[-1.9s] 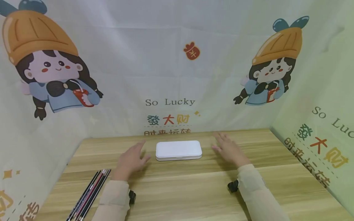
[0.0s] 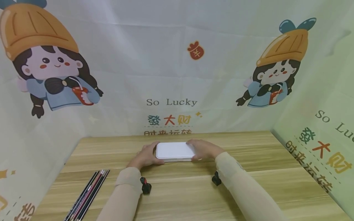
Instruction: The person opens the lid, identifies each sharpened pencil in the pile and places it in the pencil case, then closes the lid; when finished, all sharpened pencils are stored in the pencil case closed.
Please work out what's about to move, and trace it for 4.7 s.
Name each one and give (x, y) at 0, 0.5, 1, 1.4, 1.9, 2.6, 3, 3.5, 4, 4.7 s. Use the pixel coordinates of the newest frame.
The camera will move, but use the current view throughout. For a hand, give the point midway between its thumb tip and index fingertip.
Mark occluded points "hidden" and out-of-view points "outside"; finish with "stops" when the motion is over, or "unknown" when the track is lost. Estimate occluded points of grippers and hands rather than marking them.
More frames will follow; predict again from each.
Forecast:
right hand: (184, 148) (184, 149) (183, 149) (183, 149) (183, 147) (183, 148) (182, 148) (183, 146) (183, 146) (189, 133)

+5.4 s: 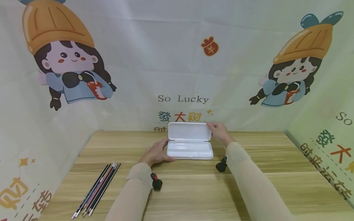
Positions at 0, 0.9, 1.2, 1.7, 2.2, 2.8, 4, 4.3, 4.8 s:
pair of dark pencils: (91, 190) (91, 190) (91, 190) hidden hidden (92, 188) (85, 188) (84, 188) (78, 189)
left hand: (169, 146) (170, 145) (169, 146) (145, 141) (109, 154) (102, 160) (103, 174) (101, 175) (98, 178)
right hand: (201, 123) (201, 142) (199, 147) stops

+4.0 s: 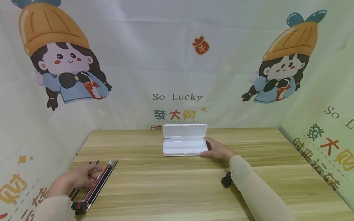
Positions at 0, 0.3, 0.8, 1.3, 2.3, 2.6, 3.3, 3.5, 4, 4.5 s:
short purple pencil: hidden hidden (90, 186) (97, 178) (112, 163) (126, 154) (152, 139) (157, 137) (163, 134) (166, 136)
pair of dark pencils: (82, 185) (81, 185) (75, 185) stops

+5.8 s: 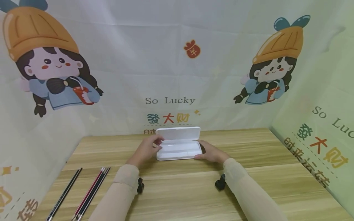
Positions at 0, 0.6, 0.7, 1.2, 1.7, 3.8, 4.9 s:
red pencil: (88, 193) (88, 193) (88, 193) hidden hidden (91, 193) (99, 176)
left hand: (160, 141) (147, 140) (144, 140) (123, 142) (104, 156) (98, 178) (107, 159)

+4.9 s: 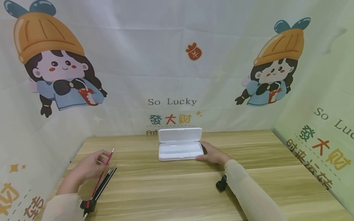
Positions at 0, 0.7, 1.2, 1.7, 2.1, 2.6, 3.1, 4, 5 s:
red pencil: (102, 175) (118, 158) (129, 146) (143, 136) (152, 135) (157, 135) (160, 137) (185, 151) (183, 150)
left hand: (110, 158) (123, 145) (130, 135) (142, 129) (150, 127) (155, 128) (159, 129) (161, 133) (163, 151)

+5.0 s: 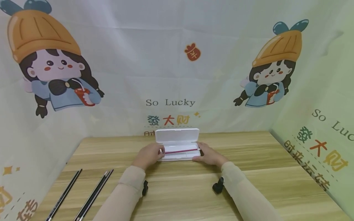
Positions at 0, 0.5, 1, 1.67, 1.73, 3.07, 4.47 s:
black pencil with eraser: (91, 196) (91, 196) (91, 196) (91, 196) (91, 196) (90, 194) (88, 181)
left hand: (161, 152) (161, 146) (150, 143) (99, 171) (99, 173) (95, 183) (96, 167)

